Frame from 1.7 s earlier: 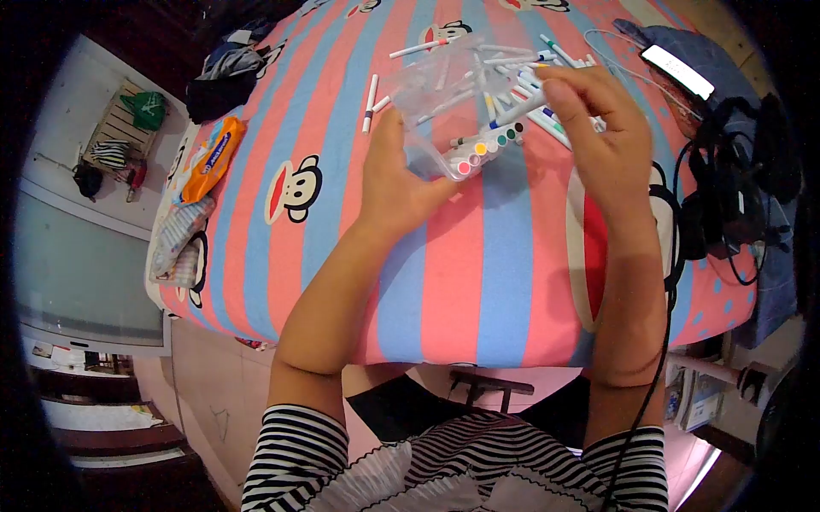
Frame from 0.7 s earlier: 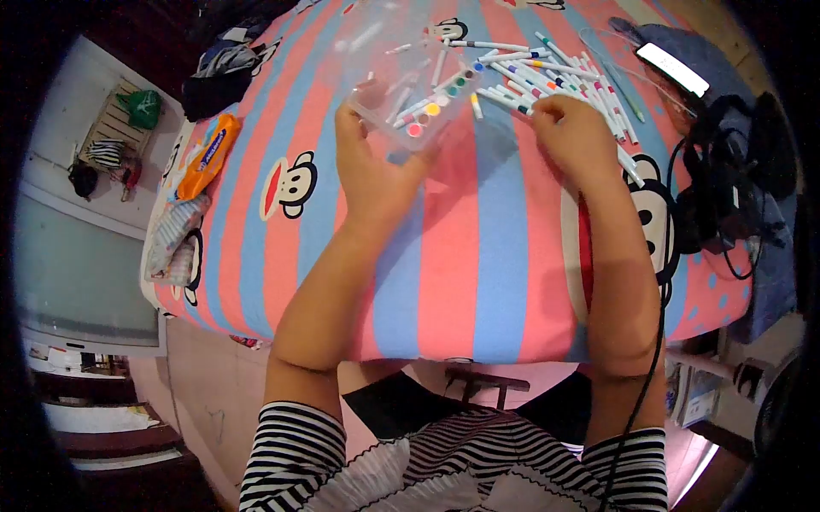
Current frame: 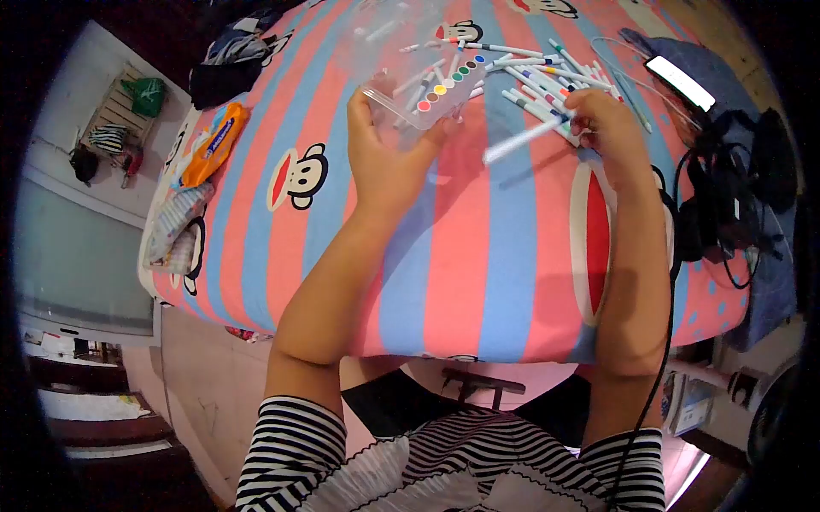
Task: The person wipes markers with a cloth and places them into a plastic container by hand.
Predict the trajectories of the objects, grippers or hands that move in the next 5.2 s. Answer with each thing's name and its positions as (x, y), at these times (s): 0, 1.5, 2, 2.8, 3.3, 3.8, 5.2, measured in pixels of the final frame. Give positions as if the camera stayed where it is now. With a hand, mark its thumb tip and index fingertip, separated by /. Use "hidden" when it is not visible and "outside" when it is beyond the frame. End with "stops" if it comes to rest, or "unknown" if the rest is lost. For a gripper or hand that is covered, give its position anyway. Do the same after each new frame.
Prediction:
clear plastic marker case: (418, 69) (461, 96) (471, 99) (434, 81) (449, 88) (459, 95) (465, 96)
white marker with dark green band: (532, 134) (563, 84) (493, 114) hidden hidden hidden hidden
white marker with gray band: hidden hidden hidden (537, 116) (551, 81) (576, 68) (483, 117)
left hand: (453, 125)/(385, 81) (473, 148)/(422, 92) (477, 155)/(430, 92) (461, 138)/(403, 83) (465, 144)/(413, 84) (466, 150)/(418, 86) (475, 154)/(411, 81)
right hand: (575, 103)/(564, 105) (599, 83)/(605, 54) (531, 103)/(532, 90) (555, 131)/(552, 116) (571, 104)/(571, 83) (615, 71)/(632, 54) (543, 119)/(545, 105)

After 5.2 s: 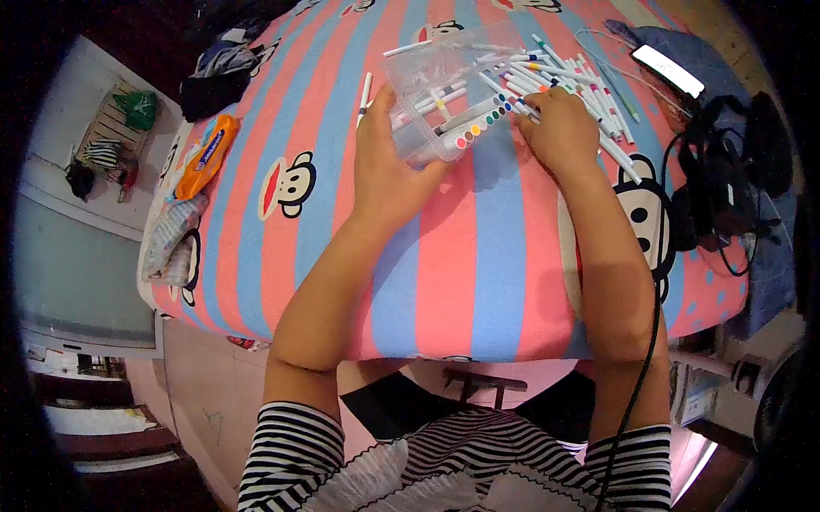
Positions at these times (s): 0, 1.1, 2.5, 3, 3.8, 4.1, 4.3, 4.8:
white marker with magenta band: (519, 104) (519, 111) (462, 116) (460, 117) (464, 118) hidden hidden hidden
white marker with mint band: hidden hidden (530, 115) (527, 118) (531, 171) (559, 142) (584, 81) (543, 87)
right hand: (528, 115)/(529, 101) (508, 125)/(509, 98) (556, 79)/(550, 68) (554, 138)/(556, 129) (508, 153)/(521, 148) (543, 106)/(548, 87) (601, 63)/(621, 38) (559, 84)/(572, 50)

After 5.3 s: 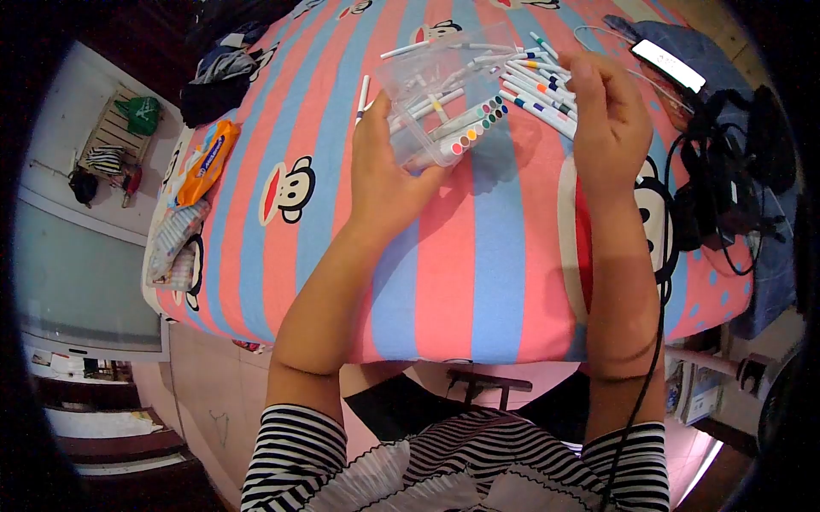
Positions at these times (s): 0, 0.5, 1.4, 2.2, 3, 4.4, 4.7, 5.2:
white marker with dark teal-blue band: (543, 115) (538, 120) (549, 91) (583, 96) (470, 115) (449, 127) hidden hidden
white marker with dark purple band: hidden hidden hidden hidden hidden hidden (518, 107) (562, 65)
white marker with pale pink band: hidden hidden hidden hidden hidden (533, 127) (514, 141) (514, 141)
right hand: (573, 63)/(561, 56) (537, 122)/(533, 107) (539, 95)/(544, 78) (621, 59)/(619, 37) (502, 104)/(510, 90) (533, 85)/(536, 74) (529, 130)/(531, 109) (562, 71)/(566, 57)

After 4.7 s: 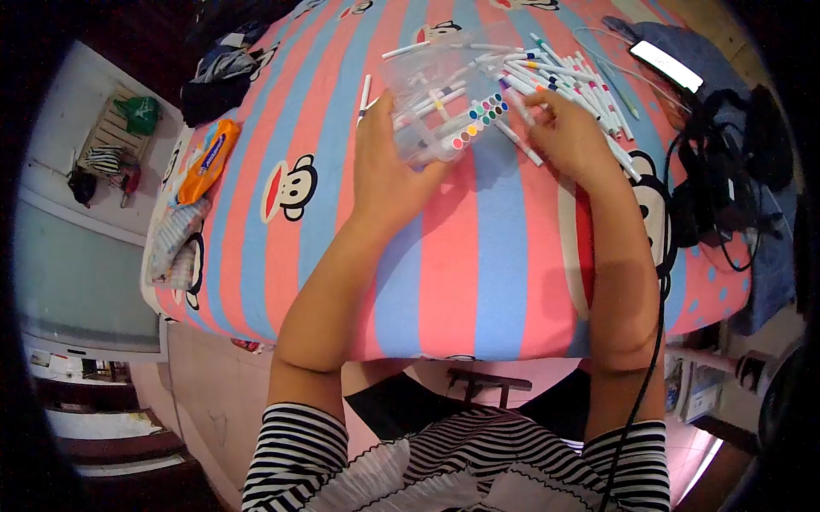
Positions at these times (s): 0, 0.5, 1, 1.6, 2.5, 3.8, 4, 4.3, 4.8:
white marker with dark purple band: (519, 106) (563, 65) (588, 59) (519, 101) (449, 125) hidden hidden hidden hidden
white marker with pale pink band: (515, 138) (515, 138) (515, 138) (515, 138) (515, 138) (562, 74) (541, 83) (528, 89) (457, 129)
right hand: (530, 129)/(532, 108) (563, 71)/(566, 57) (659, 70)/(648, 47) (532, 93)/(583, 55) (525, 119)/(529, 117) (555, 82)/(635, 27) (534, 100)/(610, 32) (521, 107)/(606, 36) (502, 124)/(486, 99)

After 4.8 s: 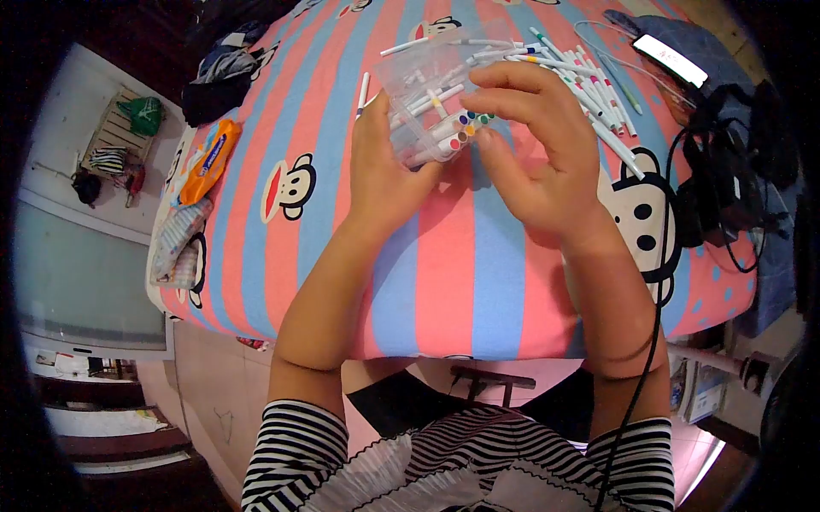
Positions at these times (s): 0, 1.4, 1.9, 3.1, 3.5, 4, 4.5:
white marker with lavender band: hidden (561, 41) (518, 95) (428, 139) hidden hidden hidden
white marker with dark gray band: hidden (541, 94) hidden (541, 93) (521, 127) (523, 135) (576, 63)
left hand: (442, 157)/(388, 88) (443, 151)/(393, 92) (450, 152)/(391, 86) (452, 157)/(390, 90) (453, 156)/(392, 91) (450, 155)/(391, 87) (446, 151)/(368, 81)
right hand: (494, 121)/(474, 96) (639, 53)/(635, 31) (593, 84)/(606, 50) (571, 115)/(568, 101) (558, 110)/(547, 104) (518, 153)/(498, 143) (609, 51)/(623, 29)

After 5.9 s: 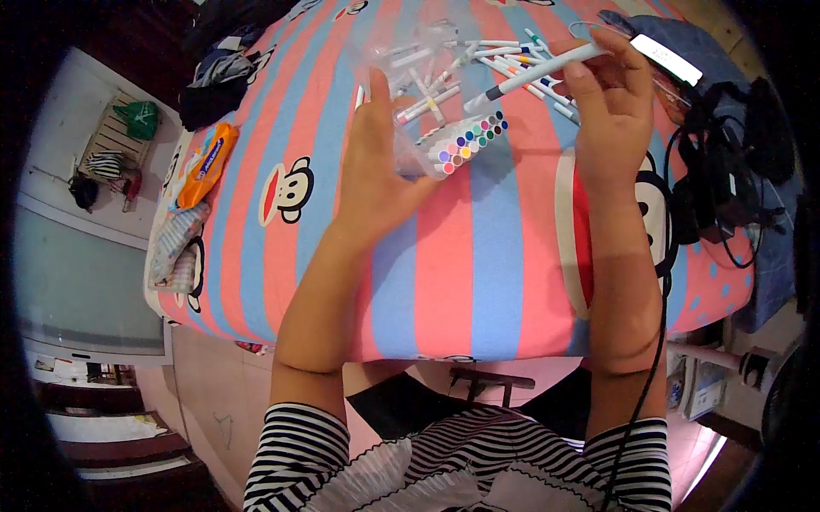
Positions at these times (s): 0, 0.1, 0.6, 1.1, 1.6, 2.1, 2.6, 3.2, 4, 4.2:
white marker with dark gray band: (536, 73) (522, 82) (457, 116) (457, 119) (453, 115) (454, 116) (457, 119) hidden hidden hidden
white marker with orange band: hidden hidden hidden (520, 81) (532, 98) (524, 135) (581, 65) (497, 91) (458, 119) (460, 122)
left hand: (445, 163)/(372, 68) (445, 164)/(373, 69) (445, 161)/(370, 67) (441, 164)/(378, 69) (442, 157)/(372, 68) (446, 157)/(374, 68) (447, 164)/(385, 71) (450, 167)/(395, 72) (448, 171)/(403, 75) (445, 173)/(406, 81)
right hand: (577, 64)/(590, 32) (553, 71)/(558, 42) (506, 93)/(495, 79) (554, 95)/(550, 84) (562, 96)/(558, 84) (518, 134)/(501, 123) (614, 50)/(638, 27) (507, 92)/(525, 54) (578, 75)/(572, 62) (578, 111)/(572, 94)

